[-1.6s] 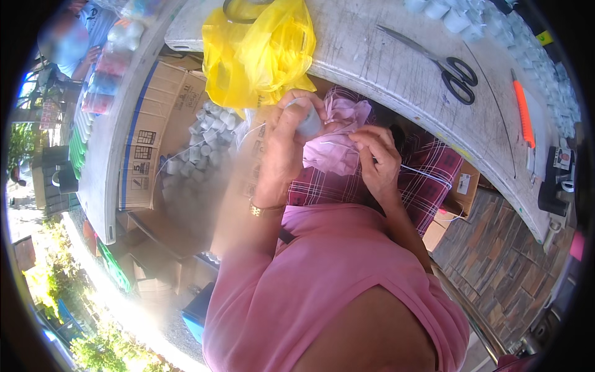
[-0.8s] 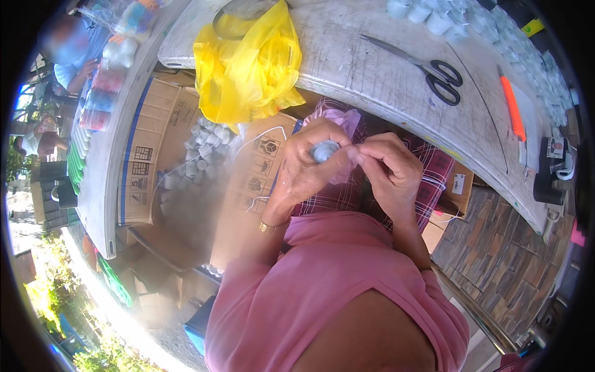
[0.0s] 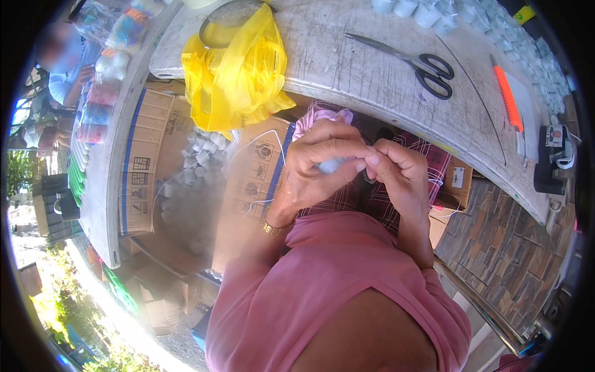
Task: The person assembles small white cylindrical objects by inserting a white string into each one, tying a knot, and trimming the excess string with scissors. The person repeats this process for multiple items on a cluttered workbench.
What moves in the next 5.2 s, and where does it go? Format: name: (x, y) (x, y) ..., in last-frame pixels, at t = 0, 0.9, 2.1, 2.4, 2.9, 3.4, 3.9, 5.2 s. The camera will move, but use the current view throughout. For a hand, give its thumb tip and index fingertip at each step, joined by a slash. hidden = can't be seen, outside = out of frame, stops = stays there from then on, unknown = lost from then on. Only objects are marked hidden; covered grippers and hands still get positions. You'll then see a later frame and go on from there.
small white cylindrical candle: (332, 163) (341, 153) (352, 132) (347, 131) (335, 145) (351, 153) (352, 162) (366, 140)
long white string: (370, 156) (398, 159) hidden hidden (375, 143) (387, 149) (386, 159) (404, 170)
left hand: (364, 167)/(367, 157) (330, 133)/(349, 128) (324, 121)/(368, 111) (323, 122)/(360, 110) (337, 139)/(352, 124) (381, 154)/(383, 146) (383, 160)/(378, 156) (352, 132)/(367, 109)
right hand: (365, 154)/(361, 160) (378, 155)/(383, 151) (367, 146)/(378, 138) (367, 147)/(372, 135) (379, 145)/(379, 130) (391, 151)/(400, 142) (390, 161)/(393, 153) (386, 162)/(395, 159)

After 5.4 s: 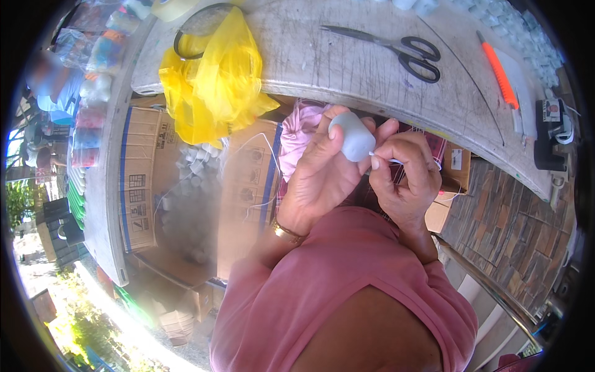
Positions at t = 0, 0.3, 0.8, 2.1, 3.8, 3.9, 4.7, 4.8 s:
small white cylindrical candle: (352, 136) (355, 135) (354, 134) (341, 141) (330, 162) (330, 161) stops
long white string: (394, 161) (392, 157) (396, 157) (373, 144) (375, 155) stops
left hand: (332, 125)/(344, 106) (340, 126)/(346, 106) (352, 135)/(345, 103) (341, 140)/(338, 111) (366, 166)/(366, 144) (365, 164)/(365, 143) (369, 163)/(367, 145) (368, 161)/(367, 148)
right hand: (375, 153)/(382, 151) (372, 147)/(381, 145) (376, 144)/(382, 142) (377, 143)/(379, 136) (380, 145)/(381, 155) stops

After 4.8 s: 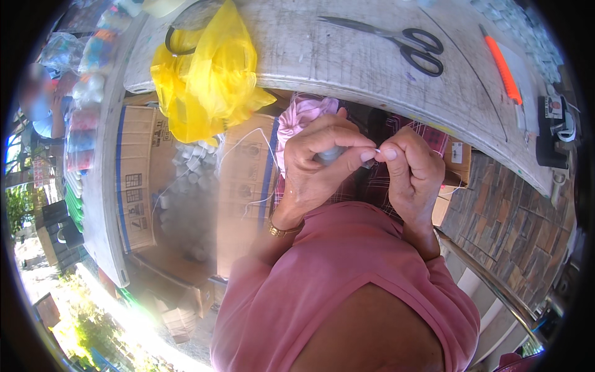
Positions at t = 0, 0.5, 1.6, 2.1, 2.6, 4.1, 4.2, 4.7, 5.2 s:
small white cylindrical candle: (330, 153) (330, 150) (343, 132) (339, 130) (341, 132) (349, 135) stops
long white string: (377, 151) (368, 149) (362, 145) (359, 141) (394, 167) (393, 155) (394, 156) (403, 168) (401, 166)
left hand: (369, 157)/(368, 144) (360, 147)/(362, 150) (322, 120)/(332, 91) (327, 126)/(325, 92) (335, 133)/(326, 95) (353, 141)/(334, 97) (354, 143)/(333, 95) (360, 149)/(336, 93) (356, 152)/(335, 91)
right hand: (378, 144)/(383, 149) (369, 151)/(377, 144) (361, 143)/(372, 143) (361, 143)/(368, 138) (363, 142)/(372, 136) (368, 145)/(375, 143) (368, 147)/(374, 144) (374, 150)/(380, 148) (371, 149)/(376, 149)

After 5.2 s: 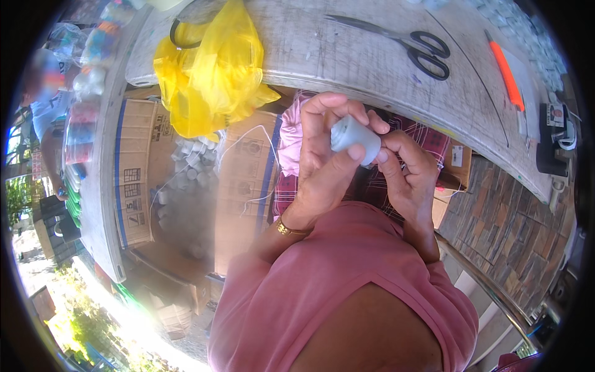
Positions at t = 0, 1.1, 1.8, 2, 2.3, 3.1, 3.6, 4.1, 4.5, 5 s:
small white cylindrical candle: (356, 139) (364, 137) (354, 132) (352, 128) (346, 130) (327, 122) (329, 122) (338, 137) (365, 161) (368, 161)
long white string: (404, 167) (401, 173) (400, 168) (400, 169) (395, 167) (388, 148) (389, 150) (399, 160) (414, 163) (414, 165)
thin dark metal rod: (477, 74) (477, 74) (461, 66) (467, 84) (479, 96) (377, 164) (377, 165) (365, 178) hidden hidden
left hand: (361, 153)/(341, 90) (378, 148)/(359, 107) (354, 128)/(352, 108) (350, 118)/(352, 103) (338, 113)/(346, 104) (314, 104)/(319, 100) (316, 107)/(321, 99) (344, 128)/(343, 103) (388, 154)/(379, 144) (391, 158)/(384, 150)
right hand: (374, 150)/(379, 151) outside (461, 123)/(477, 105) (468, 142)/(477, 121) (482, 155)/(487, 137) (409, 202)/(402, 180) (407, 201)/(400, 180) (373, 193)/(365, 189) (378, 196)/(370, 204) (380, 194)/(371, 201)

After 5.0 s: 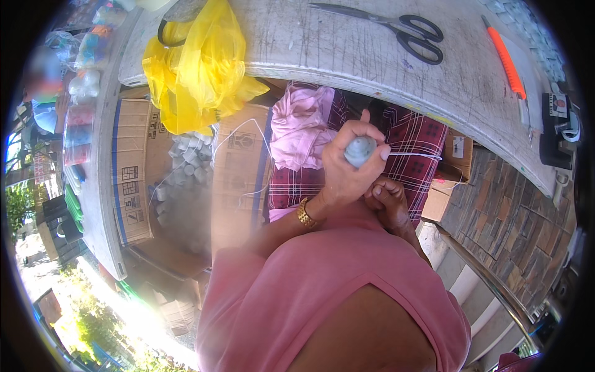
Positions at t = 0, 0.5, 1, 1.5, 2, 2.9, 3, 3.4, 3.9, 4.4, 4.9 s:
small white cylindrical candle: (360, 152) (364, 154) (380, 169) (281, 98) (306, 109) (333, 117) (335, 116) (333, 115) (332, 116) (336, 118) (350, 132)
long white string: (409, 155) (410, 157) (418, 152) (370, 128) (371, 142) (384, 148) (384, 145) (384, 145) (383, 145) (391, 141) (403, 144)
thin dark metal rod: hidden hidden (381, 153) (369, 160) (354, 168) (360, 158) (362, 156) (366, 153) (366, 153) (368, 161) (370, 167)
left hand: (384, 148)/(377, 140) (387, 152)/(381, 145) (399, 172)/(395, 157) (274, 88)/(283, 83) (278, 94)/(298, 88) (311, 97)/(334, 97) (312, 97)/(335, 97) (309, 96)/(332, 94) (309, 97)/(332, 96) (327, 107)/(342, 93) (373, 131)/(368, 114)
right hand: (375, 186)/(367, 193) (377, 187)/(369, 194) (383, 181)/(374, 178) (362, 191)/(355, 190) (396, 193)/(377, 180) (399, 187)/(382, 165) (394, 187)/(381, 166) (398, 184)/(387, 163) (397, 184)/(387, 163) (383, 183)/(376, 166) (374, 182)/(365, 171)

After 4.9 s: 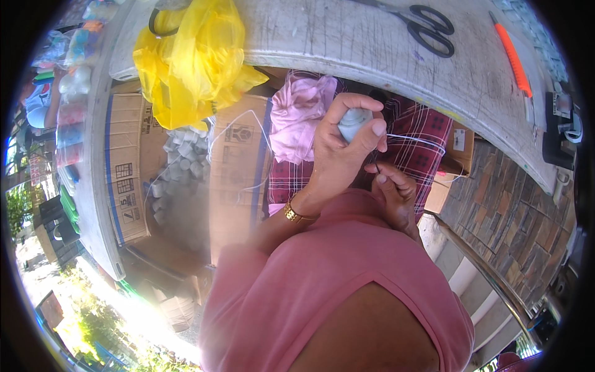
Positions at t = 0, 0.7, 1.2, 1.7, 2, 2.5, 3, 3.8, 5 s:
small white cylindrical candle: (355, 125) (369, 144) (368, 139) (277, 83) (160, 118) (278, 117) (335, 131) (362, 145) (223, 106)
long white string: (411, 139) (417, 144) (416, 142) (377, 124) (347, 132) (361, 203) (365, 197) (378, 203) (473, 181)
thin dark metal rod: (375, 161) (369, 140) (365, 126) (356, 182) (496, 148) (496, 66) (506, 88) stops
left hand: (380, 125)/(374, 106) (393, 147)/(388, 125) (388, 145)/(381, 118) (270, 76)/(263, 64) (144, 118)/(149, 110) (294, 102)/(298, 77) (326, 95)/(357, 95) (364, 151)/(379, 103) (237, 113)/(249, 86)
right hand: (377, 176)/(368, 165) (378, 180)/(376, 162) (379, 173)/(373, 162) (365, 187)/(355, 189) (492, 161)/(486, 150) (503, 76)/(500, 66) (402, 110)/(394, 95) (377, 139)/(374, 129) (570, 252)/(569, 258)

